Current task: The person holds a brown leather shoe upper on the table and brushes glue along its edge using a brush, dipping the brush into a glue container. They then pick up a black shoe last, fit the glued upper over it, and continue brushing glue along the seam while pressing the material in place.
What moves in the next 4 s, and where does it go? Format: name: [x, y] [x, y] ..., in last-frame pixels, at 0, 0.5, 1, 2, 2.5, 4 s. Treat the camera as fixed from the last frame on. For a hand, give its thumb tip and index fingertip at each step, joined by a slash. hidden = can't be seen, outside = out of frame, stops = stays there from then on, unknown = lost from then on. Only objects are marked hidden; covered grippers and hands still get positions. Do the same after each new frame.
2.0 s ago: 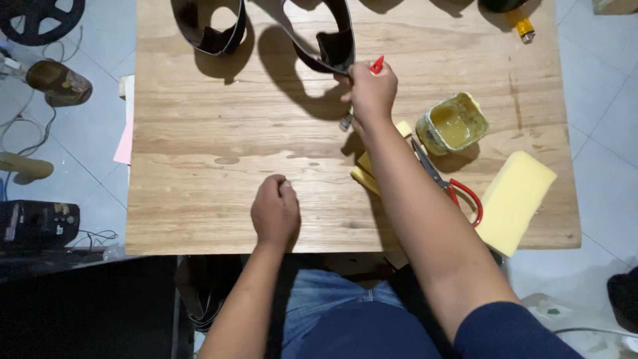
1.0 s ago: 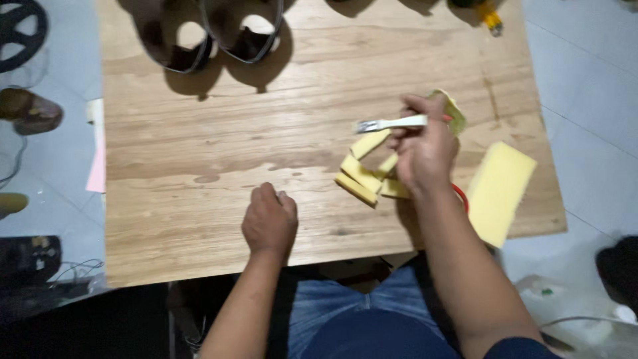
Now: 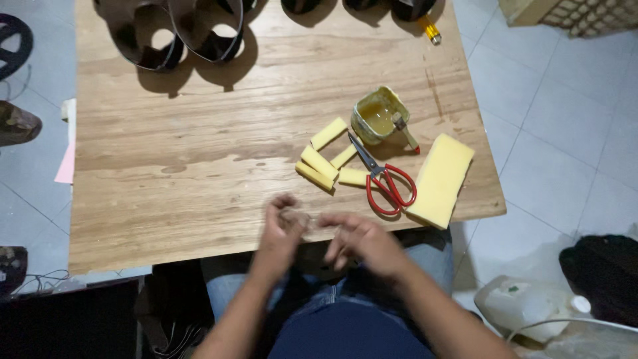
left hand: [301, 218]/[294, 205] [326, 248]/[333, 237] [330, 269]/[319, 236] [321, 279]/[299, 233] [321, 268]/[276, 214] [332, 277]/[297, 215]
right hand: [340, 233]/[323, 224] [332, 256]/[326, 251] [334, 282]/[329, 262] [328, 291]/[321, 278] [329, 281]/[342, 273] [336, 287]/[328, 276]

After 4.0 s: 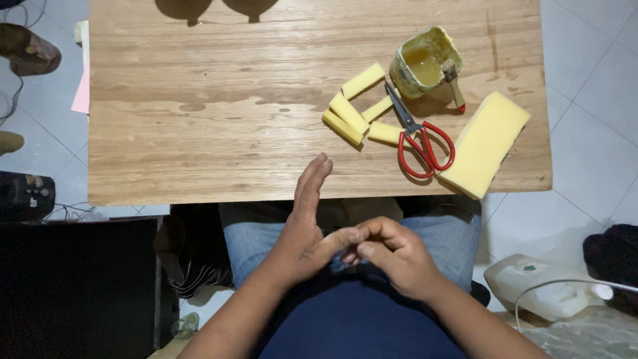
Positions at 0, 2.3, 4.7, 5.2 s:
nested stack of black shoe uppers: hidden hidden [471, 288] outside
left hand: [359, 235]/[327, 164] [379, 218]/[374, 232] unknown
right hand: [361, 247]/[353, 234] outside [480, 294]/[479, 287] outside

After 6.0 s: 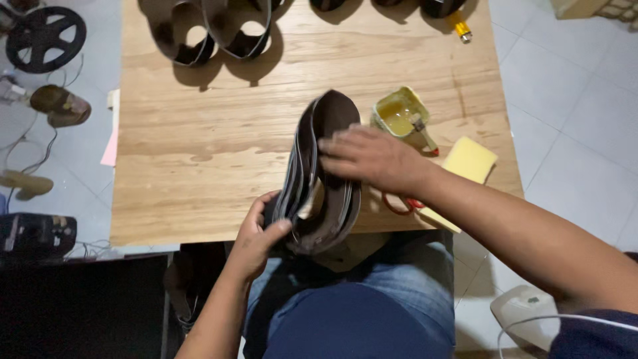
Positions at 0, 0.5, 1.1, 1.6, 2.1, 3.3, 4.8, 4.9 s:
nested stack of black shoe uppers: [319, 175] [245, 146] [286, 157] [288, 160] [314, 126] [308, 121] stops
brown-lined leather shoe upper: hidden hidden hidden hidden hidden [230, 241] [274, 249] [275, 251]
left hand: [282, 222]/[279, 193] [242, 179]/[241, 174] [303, 212]/[292, 189] [274, 196]/[263, 188] [296, 173]/[283, 153] [269, 188]/[276, 187] [311, 220]/[320, 203] [310, 224]/[318, 205]
right hand: [350, 168]/[327, 160] [448, 203]/[460, 158] [318, 185]/[316, 171] [324, 193]/[327, 180] [330, 166]/[334, 153] [331, 188]/[334, 171] [438, 124]/[415, 136] [438, 118]/[419, 130]

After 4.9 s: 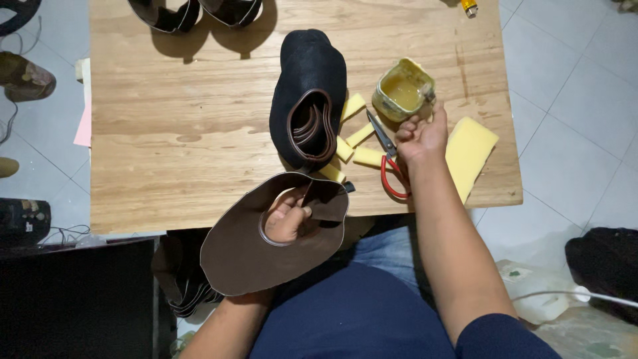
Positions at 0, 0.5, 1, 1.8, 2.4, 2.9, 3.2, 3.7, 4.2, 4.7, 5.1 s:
glue brush with red-tipped handle: [432, 103] [450, 98] [413, 84] [368, 172] [342, 193] [364, 175] [430, 79] [412, 122] [344, 177] [353, 172] [359, 174]
brown-lined leather shoe upper: [269, 239] [270, 232] [272, 228] [268, 210] [272, 213] [271, 207] [277, 201] [274, 201] [273, 200] [292, 211] [283, 207]
left hand: [306, 210]/[315, 189] [301, 205]/[301, 186] [303, 205]/[314, 183] [300, 195]/[311, 176] [303, 198]/[310, 178] [303, 193]/[314, 174] [310, 194]/[327, 187] [308, 191]/[319, 172] [307, 193]/[318, 174] [323, 197]/[333, 176] [316, 197]/[328, 176]
right hand: [441, 96]/[421, 108] [456, 83]/[448, 91] [410, 82]/[430, 79] [373, 174]/[371, 170] [344, 196]/[344, 190] [372, 170]/[367, 169] [428, 80]/[433, 79] [415, 118]/[414, 119] [349, 183]/[349, 176] [359, 167]/[355, 167] [367, 169]/[365, 165]

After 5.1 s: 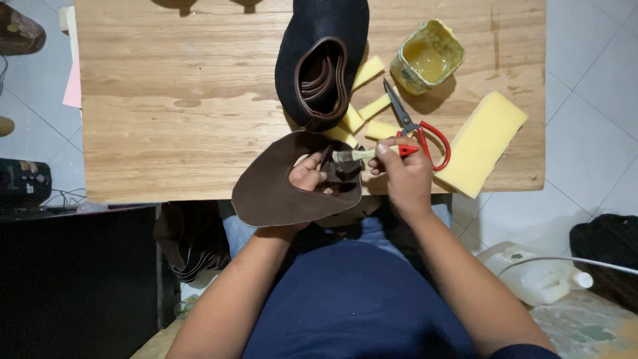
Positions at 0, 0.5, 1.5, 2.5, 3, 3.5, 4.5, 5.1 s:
glue brush with red-tipped handle: [373, 154] [349, 165] [353, 176] [362, 177] [366, 177] [386, 171] [361, 162] [460, 52]
brown-lined leather shoe upper: [287, 184] [287, 186] [275, 179] [278, 194] [306, 215] [284, 172] [291, 175] [289, 193]
left hand: [324, 175]/[338, 153] [323, 176]/[337, 163] [308, 165]/[314, 171] [308, 168]/[318, 159] [325, 170]/[331, 165] [330, 182]/[328, 161] [330, 171]/[325, 173] [324, 175]/[320, 170]
right hand: [381, 148]/[379, 143] [356, 174]/[352, 164] [356, 184]/[354, 176] [363, 180]/[362, 174] [362, 177]/[360, 176] [391, 172]/[388, 168] [359, 164]/[356, 154] [454, 53]/[461, 46]

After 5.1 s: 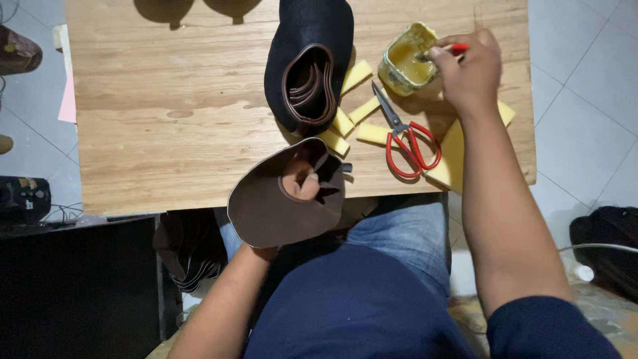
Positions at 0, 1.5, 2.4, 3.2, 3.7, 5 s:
glue brush with red-tipped handle: [442, 53] [334, 183] [427, 100] [360, 168] [349, 187] [359, 196]
brown-lined leather shoe upper: [282, 196] [272, 171] [276, 163] [273, 146] [281, 152] [293, 150]
left hand: [315, 178]/[312, 173] [307, 174]/[301, 182] [308, 173]/[303, 181] [303, 165]/[303, 170] [313, 168]/[307, 175] [310, 175]/[312, 169]
right hand: [436, 54]/[443, 46] [335, 191]/[335, 181] [412, 107]/[419, 98] [363, 168]/[359, 160] [346, 198]/[344, 186] [353, 197]/[352, 189]

